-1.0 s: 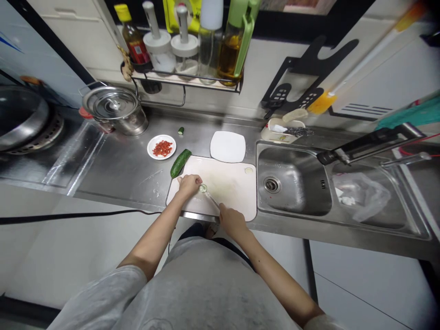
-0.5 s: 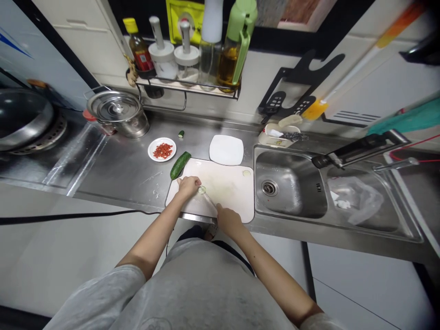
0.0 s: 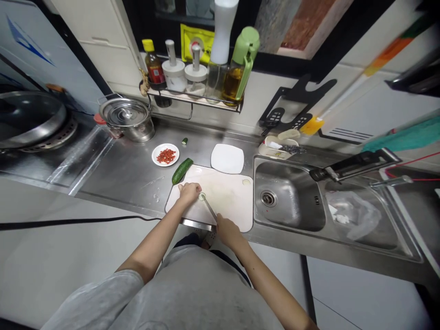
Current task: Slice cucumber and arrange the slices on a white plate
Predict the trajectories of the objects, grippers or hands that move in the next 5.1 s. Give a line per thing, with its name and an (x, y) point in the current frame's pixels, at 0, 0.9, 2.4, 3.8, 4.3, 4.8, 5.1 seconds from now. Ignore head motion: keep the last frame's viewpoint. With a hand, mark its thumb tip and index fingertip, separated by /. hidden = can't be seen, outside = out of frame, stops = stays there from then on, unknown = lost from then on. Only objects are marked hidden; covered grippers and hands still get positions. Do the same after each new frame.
black-handled cleaver: (211, 210) hidden (254, 201) stops
square white plate: (228, 159) (228, 159) (231, 158) (227, 172) (219, 197) stops
stack of cucumber slices: (202, 196) (202, 196) (210, 161) hidden hidden hidden hidden
left hand: (197, 191)/(200, 192) (200, 191)/(202, 193) (214, 163)/(210, 157) (205, 173)/(206, 170) (195, 196)/(197, 193) stops

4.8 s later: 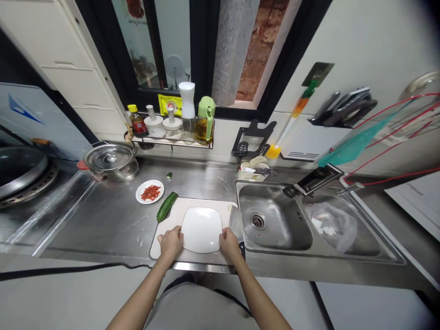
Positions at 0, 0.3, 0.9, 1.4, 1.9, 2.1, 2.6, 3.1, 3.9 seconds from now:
thin cucumber slice: hidden hidden hidden hidden (187, 226) (190, 229) (189, 227) (192, 224) (199, 211)
left hand: (180, 234)/(182, 230) (181, 234)/(182, 230) (166, 234)/(166, 228) (171, 233)/(172, 229) (182, 230)/(183, 227) (189, 233)/(189, 229) (189, 230)/(187, 224) (192, 228)/(190, 220) (200, 214)/(198, 207)
right hand: (223, 235)/(221, 235) (223, 235)/(221, 235) (225, 232)/(224, 229) (222, 234)/(221, 232) (200, 230)/(196, 226) (193, 230)/(190, 229) (192, 232)/(191, 234) (195, 230)/(195, 231) (203, 215)/(202, 216)

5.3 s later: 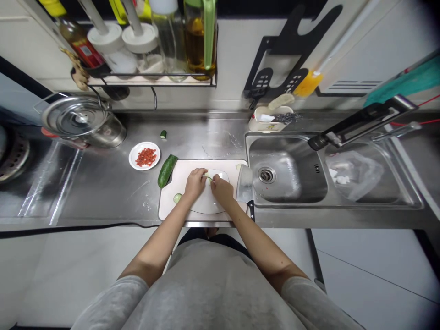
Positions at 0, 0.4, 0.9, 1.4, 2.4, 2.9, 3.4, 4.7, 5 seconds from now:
left hand: (204, 177)/(208, 172) (204, 177)/(208, 172) (205, 175)/(208, 172) (204, 175)/(208, 172) (188, 179)/(189, 176) (172, 198)/(172, 194) (176, 199)/(176, 198) (172, 199)/(171, 198) (172, 197)/(171, 197)
right hand: (213, 181)/(214, 181) (212, 181)/(213, 182) (213, 180)/(214, 182) (212, 181)/(213, 181) (214, 181)/(214, 179) (229, 193)/(229, 190) (226, 197)/(224, 195) (200, 198)/(199, 200) (190, 196)/(187, 194)

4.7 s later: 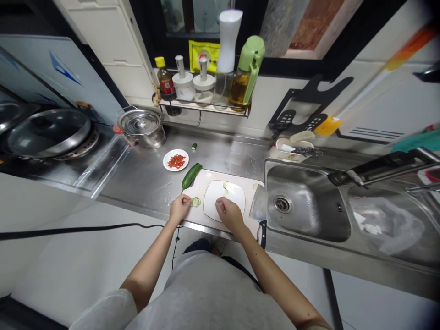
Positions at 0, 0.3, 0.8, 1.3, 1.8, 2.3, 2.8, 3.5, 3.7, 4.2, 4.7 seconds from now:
thin cucumber slice: hidden (193, 198) (205, 198) (217, 203) (219, 199) (224, 198) (226, 187) stops
left hand: (190, 201)/(190, 200) (193, 198)/(191, 198) (202, 194)/(201, 198) (213, 195)/(214, 204) (220, 201)/(217, 193) (224, 197)/(217, 194) (223, 190)/(221, 186) stops
right hand: (218, 203)/(216, 205) (209, 200)/(206, 198) (207, 196)/(208, 199) (217, 201)/(219, 204) (221, 201)/(224, 204) (226, 197)/(229, 200) (231, 189)/(230, 190) (231, 187)/(229, 188) (230, 187)/(229, 188) (231, 187)/(233, 186) (234, 189)/(237, 189)

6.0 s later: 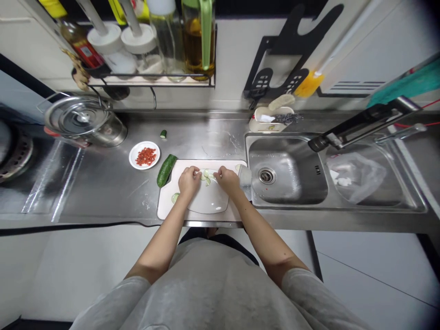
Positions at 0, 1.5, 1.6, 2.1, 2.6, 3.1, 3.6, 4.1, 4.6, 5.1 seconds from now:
thin cucumber slice: hidden hidden hidden hidden hidden hidden (182, 198) (196, 184) (200, 186) (210, 185)
left hand: (199, 173)/(198, 172) (176, 202)/(174, 198) (176, 201)/(174, 197) (174, 201)/(176, 196) (178, 200)/(176, 195) (176, 199)/(176, 198) (184, 197)/(179, 200) (196, 188)/(193, 183) (197, 179)/(206, 195) (208, 188)/(207, 187)
right hand: (216, 173)/(219, 174) (238, 204)/(237, 207) (237, 204)/(236, 206) (243, 210)/(243, 213) (226, 209)/(226, 214) (221, 205)/(220, 209) (213, 203)/(212, 205) (196, 186)/(200, 186) (203, 186)/(204, 186) (217, 189)/(217, 193)

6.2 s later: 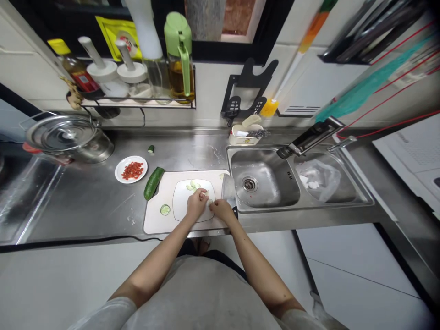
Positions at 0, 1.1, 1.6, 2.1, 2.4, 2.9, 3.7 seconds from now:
left hand: (207, 196)/(206, 193) (205, 196)/(205, 196) (205, 197)/(205, 196) (205, 198)/(205, 197) (205, 198)/(205, 196) (157, 204)/(156, 203) (163, 210)/(161, 209)
right hand: (211, 206)/(211, 211) (210, 202)/(209, 200) (210, 203)/(210, 202) (210, 203)/(209, 202) (210, 203)/(210, 200) (226, 199)/(225, 197) (220, 203)/(219, 202)

